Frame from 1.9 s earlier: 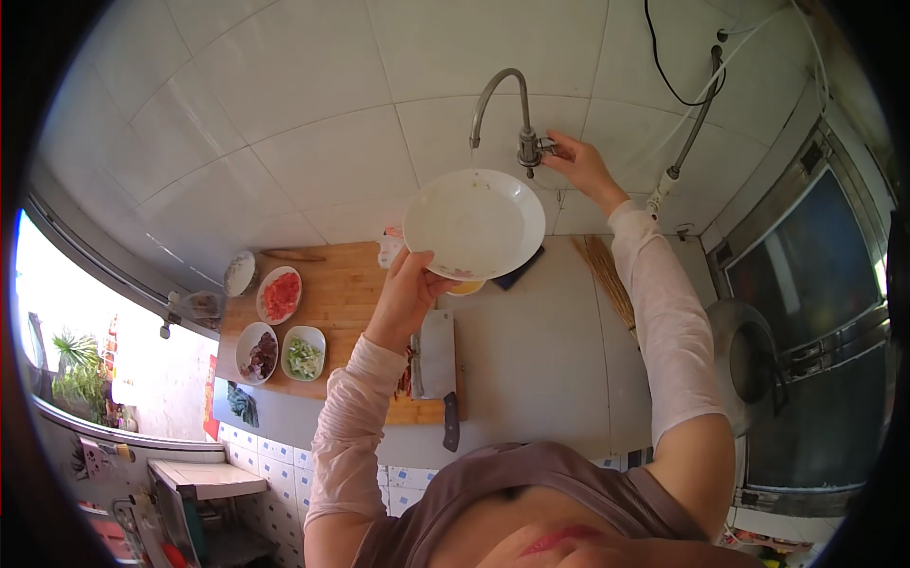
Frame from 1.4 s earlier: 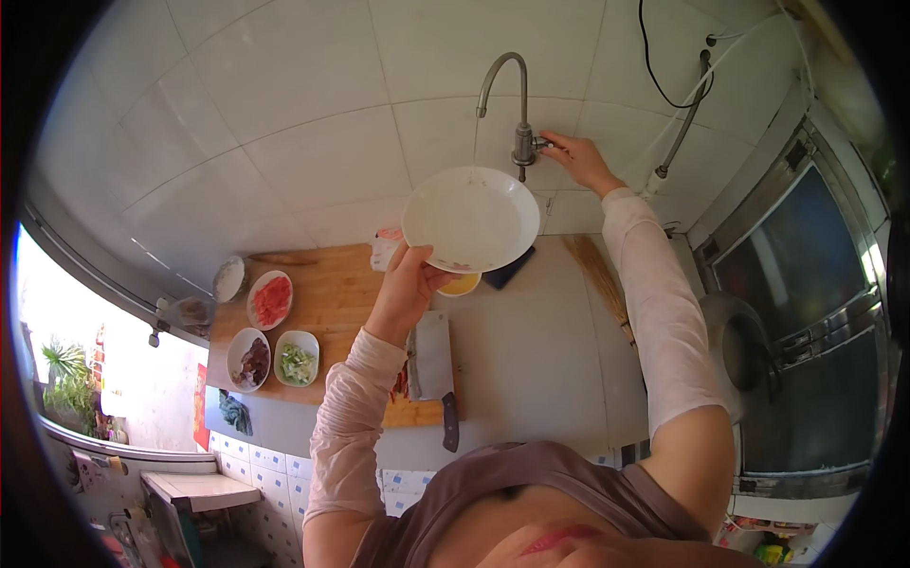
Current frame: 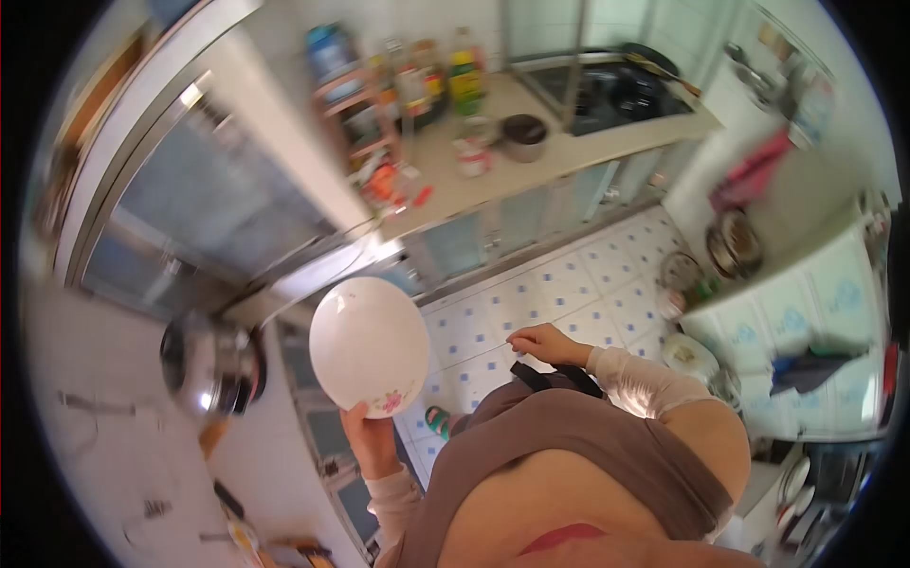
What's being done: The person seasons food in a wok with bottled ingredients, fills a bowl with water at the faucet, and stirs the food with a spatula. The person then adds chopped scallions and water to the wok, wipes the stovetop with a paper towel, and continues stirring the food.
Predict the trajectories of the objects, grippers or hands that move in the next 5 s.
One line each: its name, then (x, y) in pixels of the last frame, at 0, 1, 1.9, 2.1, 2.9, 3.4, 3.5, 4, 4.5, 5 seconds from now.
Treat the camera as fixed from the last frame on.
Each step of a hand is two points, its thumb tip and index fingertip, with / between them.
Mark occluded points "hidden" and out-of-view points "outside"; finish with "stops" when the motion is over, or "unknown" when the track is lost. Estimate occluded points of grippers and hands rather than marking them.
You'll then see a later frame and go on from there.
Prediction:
round white bowl with flower print: (370, 346) (655, 58) (649, 49) (646, 46) (630, 60) (628, 64) (630, 62) (632, 67) (634, 61) (637, 45)
metal spatula with wooden handle: hidden (690, 58) (703, 44) (712, 40) (676, 41) (691, 32) (686, 33) (673, 33) (682, 30) (690, 37)
left hand: (361, 404)/(352, 372) (647, 62)/(644, 60) (647, 52)/(641, 52) (646, 51)/(640, 49) (637, 69)/(626, 66) (635, 72)/(624, 69) (637, 71)/(626, 67) (638, 77)/(626, 73) (638, 69)/(629, 66) (636, 50)/(629, 48)
right hand: (517, 347)/(512, 342) (716, 172)/(713, 174) (712, 73)/(709, 66) (722, 69)/(717, 63) (688, 68)/(681, 58) (705, 56)/(698, 52) (698, 54)/(694, 52) (683, 42)/(685, 47) (693, 46)/(685, 43) (701, 64)/(693, 55)

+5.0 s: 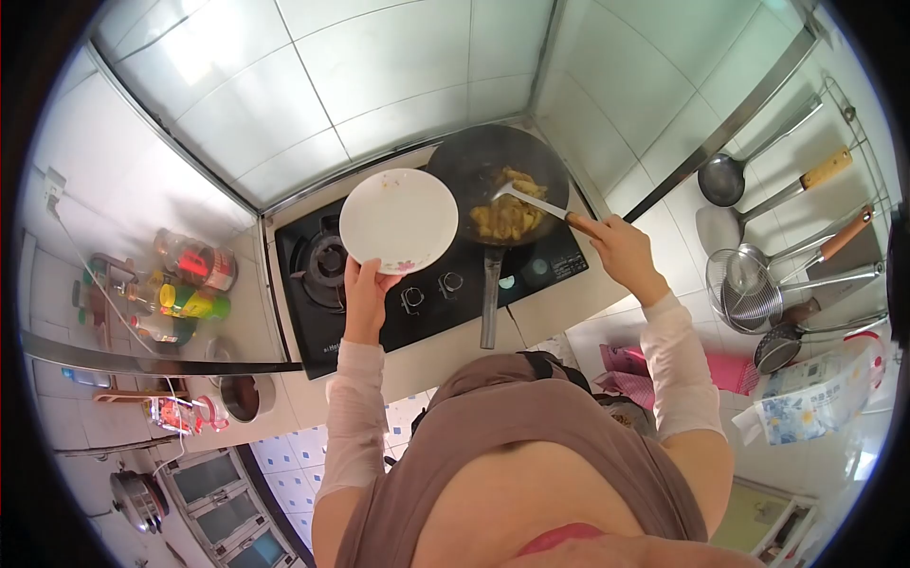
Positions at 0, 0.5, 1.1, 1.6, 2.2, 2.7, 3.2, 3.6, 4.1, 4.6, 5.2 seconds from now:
round white bowl with flower print: (398, 222) (420, 172) (404, 192) (359, 317) (344, 347) (343, 353) (339, 342) (372, 269) (470, 201) (435, 188) (340, 335)
metal spatula with wooden handle: (552, 209) (589, 232) (597, 246) (506, 182) (531, 228) (554, 173) (503, 181) (579, 223) (624, 246) (606, 235) (542, 199)
yellow stir-fried vegetable pieces: (509, 207) (509, 203) (511, 202) (494, 190) (499, 201) (490, 192) (484, 203) (505, 203) (527, 198) (511, 197) (494, 197)
left hand: (376, 258)/(376, 238) (405, 193)/(402, 191) (382, 222)/(385, 207) (355, 357)/(348, 340) (352, 380)/(345, 369) (349, 388)/(346, 379) (346, 381)/(328, 365) (358, 314)/(346, 286) (445, 222)/(441, 208) (412, 215)/(409, 199) (341, 375)/(324, 358)
right hand: (596, 240)/(579, 217) (625, 285)/(617, 256) (638, 287)/(629, 263) (553, 225)/(547, 202) (616, 232)/(594, 220) (607, 164)/(620, 174) (554, 189)/(543, 173) (641, 239)/(615, 225) (648, 285)/(636, 261) (626, 268)/(618, 244) (606, 230)/(590, 208)

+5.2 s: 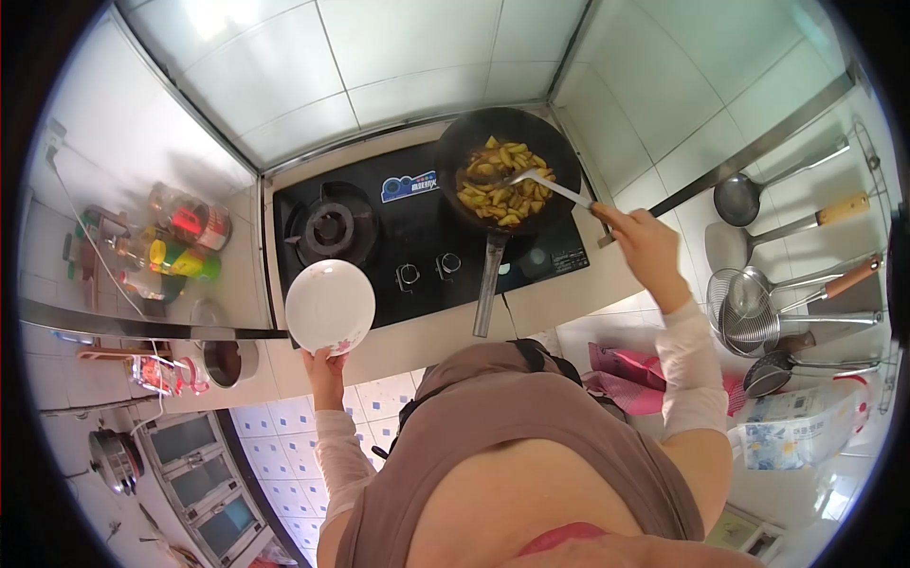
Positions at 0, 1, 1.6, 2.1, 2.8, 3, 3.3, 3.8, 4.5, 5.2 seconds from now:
round white bowl with flower print: (330, 307) (327, 325) stops
metal spatula with wooden handle: (563, 192) (562, 158) (515, 181) (574, 223) (542, 215) (538, 215) (532, 218) (549, 243) (552, 198) (600, 167)
left hand: (327, 348)/(311, 329) (448, 306)/(463, 304) (481, 286)/(490, 289) (460, 272)/(451, 259) (453, 274)/(446, 263) (453, 274)/(446, 263) (454, 273)/(448, 263) (466, 277)/(473, 276) (486, 292)/(495, 303) (487, 293)/(498, 301)
right hand: (618, 231)/(605, 207) (602, 157)/(620, 176) (581, 199)/(560, 186) (645, 266)/(633, 242) (610, 264)/(607, 240) (603, 263)/(601, 238) (597, 265)/(594, 240) (617, 281)/(612, 254) (600, 240)/(586, 216) (642, 171)/(651, 177)

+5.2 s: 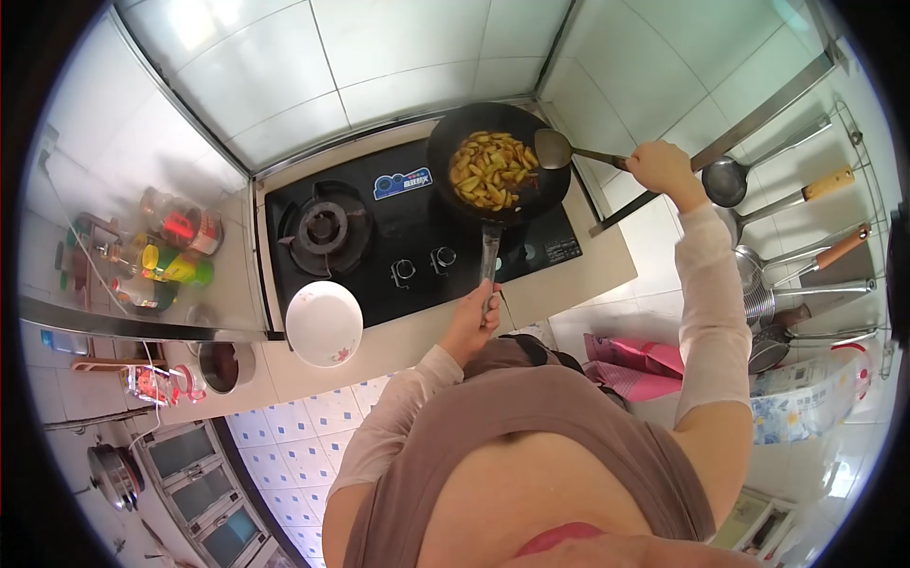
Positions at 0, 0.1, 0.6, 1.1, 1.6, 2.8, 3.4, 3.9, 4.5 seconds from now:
metal spatula with wooden handle: (590, 155) (573, 149) (521, 131) (571, 187) (577, 180) (516, 165) (541, 187) (543, 192) (547, 214)
left hand: (485, 282)/(496, 290) (486, 282)/(497, 290) (485, 281)/(497, 290) (486, 282)/(498, 290) (485, 282)/(498, 289) (469, 298)/(484, 297) (433, 318)/(447, 318) (401, 343)/(414, 339) (413, 440)/(411, 434)
right hand: (632, 157)/(640, 162) (610, 153)/(621, 165) (563, 146)/(558, 131) (638, 190)/(613, 186) (627, 193)/(609, 184) (546, 215)/(546, 191) (563, 240)/(570, 220) (565, 249)/(569, 229) (564, 254)/(567, 234)

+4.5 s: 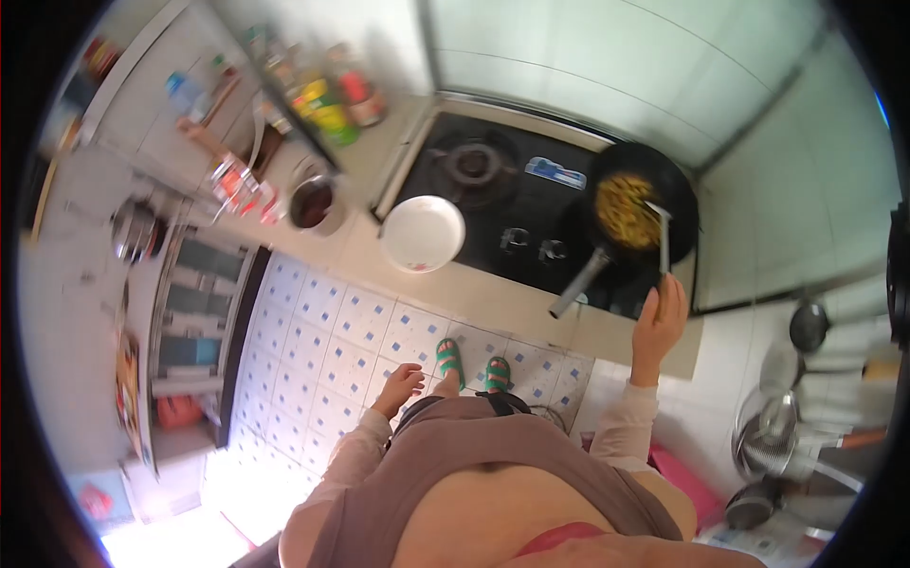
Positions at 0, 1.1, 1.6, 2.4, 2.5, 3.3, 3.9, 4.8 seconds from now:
square white bowl of scallions: hidden (125, 403) (125, 403) (124, 402) (124, 402) (123, 390) (177, 438) (314, 388)
left hand: (421, 374)/(422, 370) (251, 469)/(263, 463) (181, 443)/(184, 442) (131, 410)/(134, 409) (130, 409)/(133, 410) (126, 399)/(128, 391) (176, 426)/(184, 424) (306, 374)/(330, 367)
right hand: (657, 291)/(670, 276) (235, 463)/(239, 463) (176, 422)/(181, 420) (140, 402)/(143, 399) (138, 400)/(141, 397) (121, 407)/(112, 395) (183, 440)/(175, 426) (326, 387)/(327, 383)

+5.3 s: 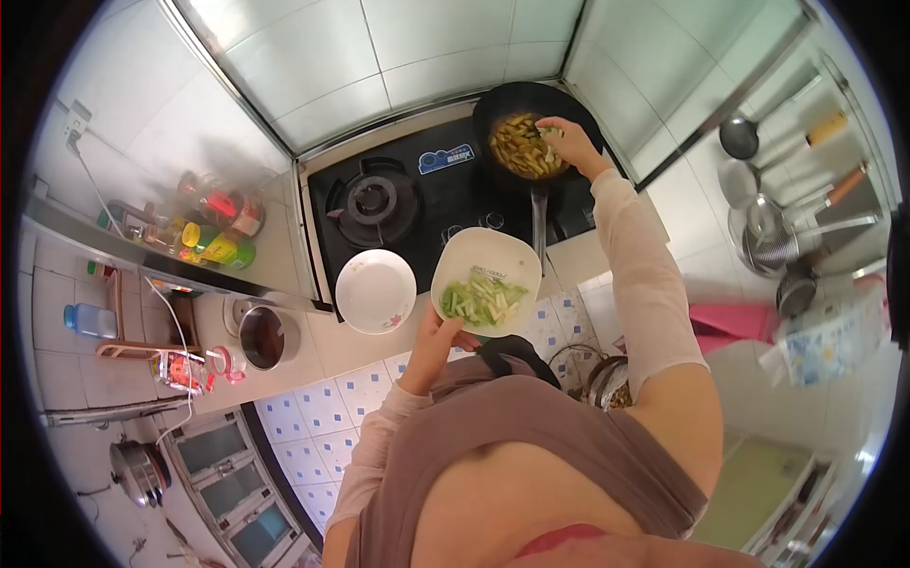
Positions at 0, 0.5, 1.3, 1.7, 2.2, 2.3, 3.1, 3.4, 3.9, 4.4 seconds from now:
square white bowl of scallions: (486, 283) (513, 178) (520, 203) (486, 212) (255, 461) (244, 506) outside outside outside outside
pinch of chopped scallions: hidden hidden (508, 225) (525, 146) hidden hidden hidden hidden hidden hidden
left hand: (459, 320)/(460, 296) (479, 246)/(475, 231) (494, 257)/(488, 243) (478, 259)/(472, 246) (335, 416)/(326, 390) (314, 456)/(305, 433) outside outside outside outside
right hand: (547, 138)/(538, 125) (542, 127)/(539, 116) (519, 228)/(504, 225) (527, 151)/(517, 147) (422, 169)/(422, 160) (309, 303)/(310, 301) outside outside outside outside

